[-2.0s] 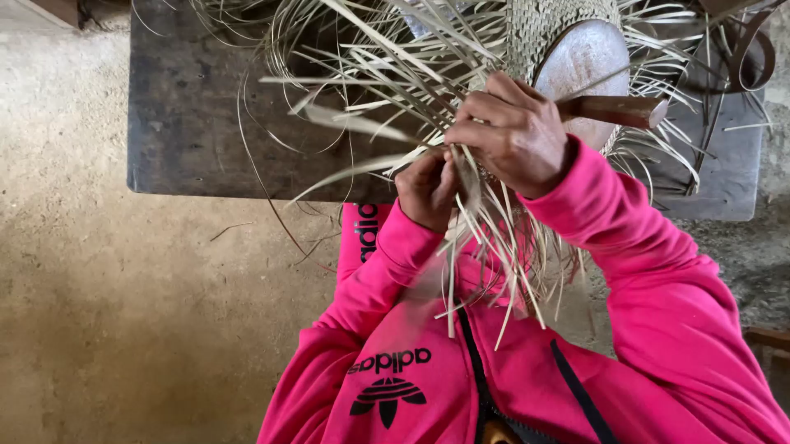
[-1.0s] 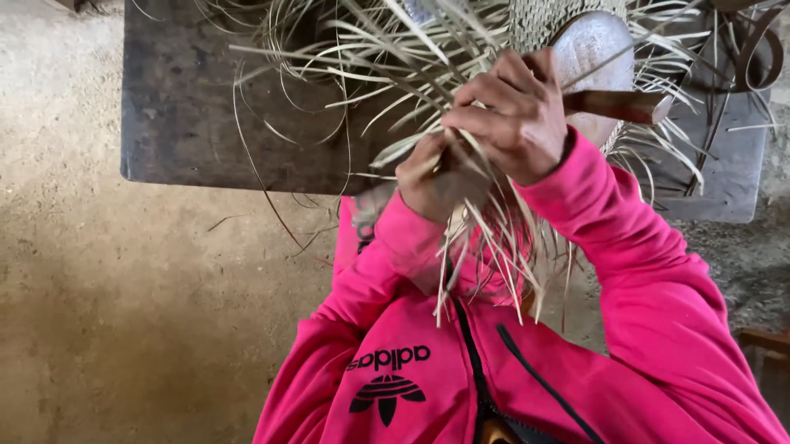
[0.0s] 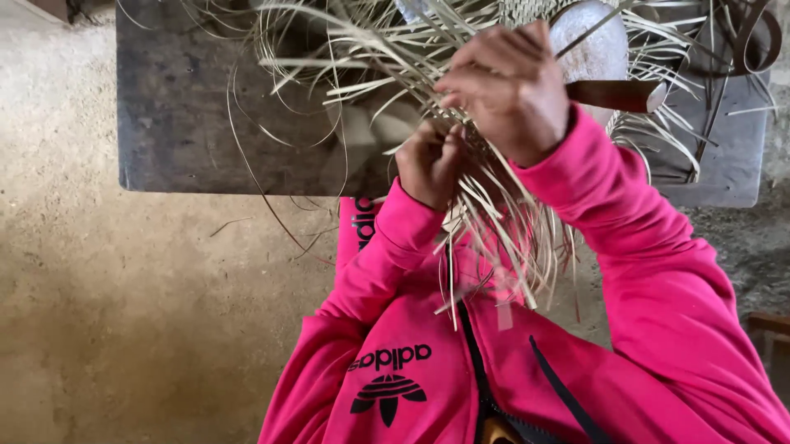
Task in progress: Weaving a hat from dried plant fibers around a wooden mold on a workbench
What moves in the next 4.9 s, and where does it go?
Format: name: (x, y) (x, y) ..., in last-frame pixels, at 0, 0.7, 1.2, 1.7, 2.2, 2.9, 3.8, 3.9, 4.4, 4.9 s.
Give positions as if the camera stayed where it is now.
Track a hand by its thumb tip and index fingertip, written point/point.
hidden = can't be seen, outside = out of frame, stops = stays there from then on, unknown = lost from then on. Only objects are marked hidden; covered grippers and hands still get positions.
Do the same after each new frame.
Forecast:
wooden hat mold with handle: (590, 67) (590, 67) (590, 67) (590, 67) (590, 67) (590, 67) (590, 67) (590, 67) (590, 67) (558, 76)
left hand: (456, 129)/(453, 146) (460, 132)/(461, 141) (455, 131)/(457, 141) (462, 127)/(460, 148) (463, 127)/(465, 135) (469, 125)/(471, 134) (464, 118)/(469, 119) stops
right hand: (429, 84)/(445, 90) (455, 107)/(464, 105) (457, 115)/(465, 131) (492, 86)/(493, 84) (469, 71)/(478, 89) (465, 107)/(476, 106) (518, 117)/(510, 115) (510, 133)/(513, 109) (495, 110)/(500, 109) outside

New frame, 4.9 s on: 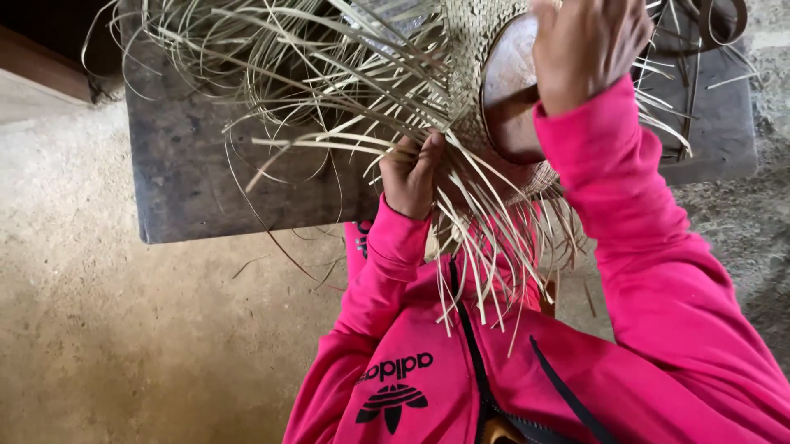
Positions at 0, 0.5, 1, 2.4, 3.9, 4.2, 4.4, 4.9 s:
partly woven straw hat: (469, 80) (470, 78) (478, 81) (472, 94) (465, 91) (466, 95) (462, 99) (459, 106)
wooden hat mold with handle: (518, 84) (537, 70) stops
left hand: (435, 138)/(441, 139) (428, 146)/(435, 152) (430, 155)/(437, 138) (431, 144)/(439, 138) (428, 141)/(437, 141) (427, 139)/(434, 142) (427, 155)/(427, 150) (411, 174)/(422, 177)
right hand: outside (429, 118)/(438, 131) (440, 118)/(440, 114) (447, 127)/(446, 131) (456, 140)/(456, 146) (489, 155)/(473, 173) (504, 155)/(480, 178) (445, 143)/(448, 138)

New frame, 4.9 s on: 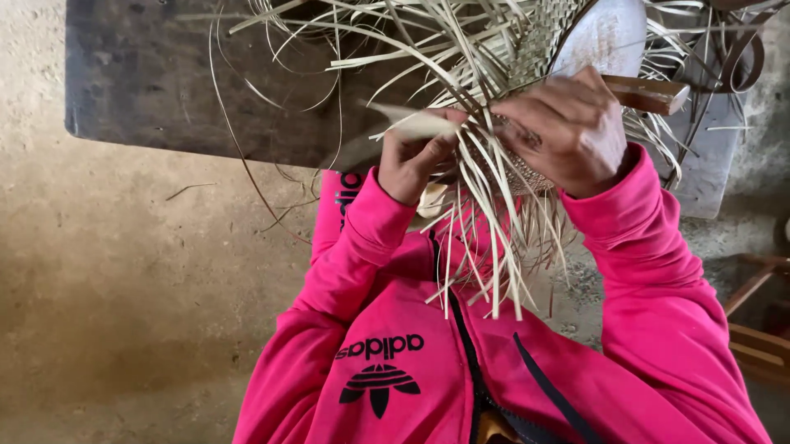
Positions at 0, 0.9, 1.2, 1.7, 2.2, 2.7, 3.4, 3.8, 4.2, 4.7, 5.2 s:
partly woven straw hat: (528, 72) (531, 69) (536, 67) (536, 65) (541, 62) (543, 58) stops
left hand: (450, 135)/(458, 142) (454, 133)/(458, 138) (460, 130)/(467, 124) (462, 121)/(470, 122) (466, 121)/(471, 117) (465, 120)/(467, 113) (469, 118)/(470, 110) (468, 113)/(471, 112) (472, 116)/(473, 107) (449, 83)/(455, 119) (463, 96)/(464, 122)
right hand: (493, 110)/(501, 105) (455, 120)/(449, 115) (462, 124)/(460, 114) (500, 112)/(476, 128) (462, 102)/(467, 108) (467, 101)/(463, 100) (482, 109)/(480, 106) (484, 118)/(483, 104) (466, 93)/(479, 82) (465, 103)/(475, 75) (490, 123)/(493, 121)

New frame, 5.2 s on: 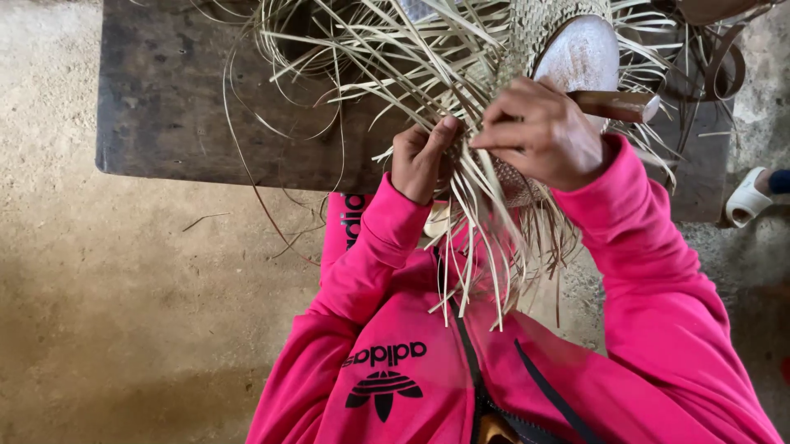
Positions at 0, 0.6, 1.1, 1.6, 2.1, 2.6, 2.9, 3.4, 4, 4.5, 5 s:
partly woven straw hat: (518, 76) (527, 77) (531, 79) (520, 74) (523, 75) (521, 76) (513, 81) (513, 82) (515, 90) (533, 56) (523, 66)
left hand: (451, 119)/(454, 142) (466, 144)/(459, 140) (425, 82)/(406, 68) (459, 138)/(456, 125) (465, 133)/(462, 131) (467, 129)/(460, 150) (466, 129)/(467, 133) (465, 123)/(464, 144) (471, 121)/(468, 143) (481, 145)/(469, 130) (472, 139)/(475, 131)
right hand: (478, 141)/(481, 139) (441, 73)/(452, 88) (455, 79)/(464, 85) (465, 101)/(486, 107) (450, 75)/(450, 100) (460, 124)/(471, 119) (488, 145)/(492, 144) (499, 126)/(499, 132) (490, 191)/(498, 203) (480, 175)/(502, 115) (493, 190)/(487, 178)

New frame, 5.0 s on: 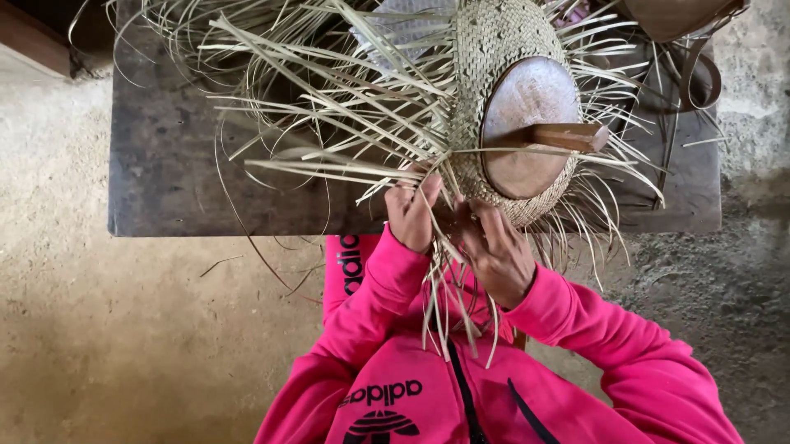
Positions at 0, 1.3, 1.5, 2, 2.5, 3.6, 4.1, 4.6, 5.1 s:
partly woven straw hat: (475, 111) (469, 126) (466, 132) (465, 130) (466, 135) (466, 129) (468, 125) (468, 124) (469, 114)
left hand: (437, 181)/(441, 172) (438, 228)/(433, 183) (401, 213)/(405, 192) (430, 202)/(416, 189) (402, 198)/(410, 193) (409, 205)/(412, 191) (412, 202)/(404, 183) (414, 191)/(408, 198) (415, 184)/(414, 192)
right hand: (463, 227)/(457, 215) (396, 278)/(390, 266) (395, 270)/(386, 260) (396, 261)/(399, 262) (400, 257)/(422, 238) (440, 232)/(446, 236) (450, 230)/(445, 235) (452, 242)/(448, 241) (694, 161)/(628, 113)

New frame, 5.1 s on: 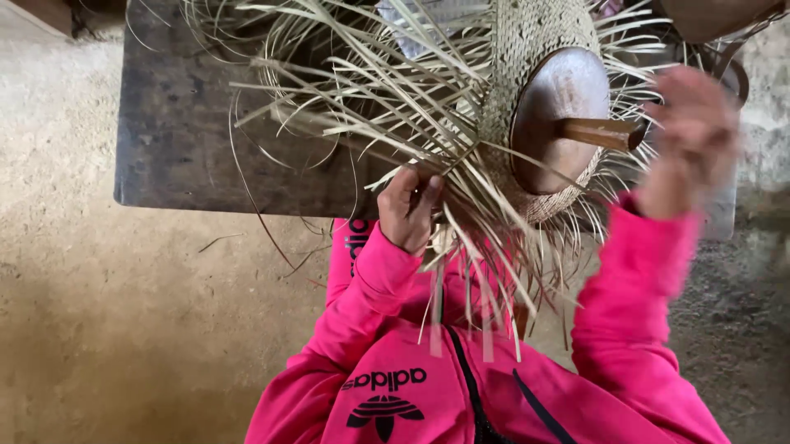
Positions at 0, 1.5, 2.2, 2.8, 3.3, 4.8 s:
partly woven straw hat: (500, 109) (495, 113) (486, 111) (486, 113) (483, 118) (490, 113)
left hand: (437, 177)/(435, 184) (430, 169)/(434, 173) (432, 172)/(437, 175) (432, 176)/(433, 181) (433, 165)/(436, 162) (432, 167)/(437, 168)
right hand: (730, 175)/(664, 120) (632, 118)/(595, 147) (452, 144)/(460, 159) (422, 159)/(429, 164) (447, 187)/(434, 184) (455, 175)/(450, 182)

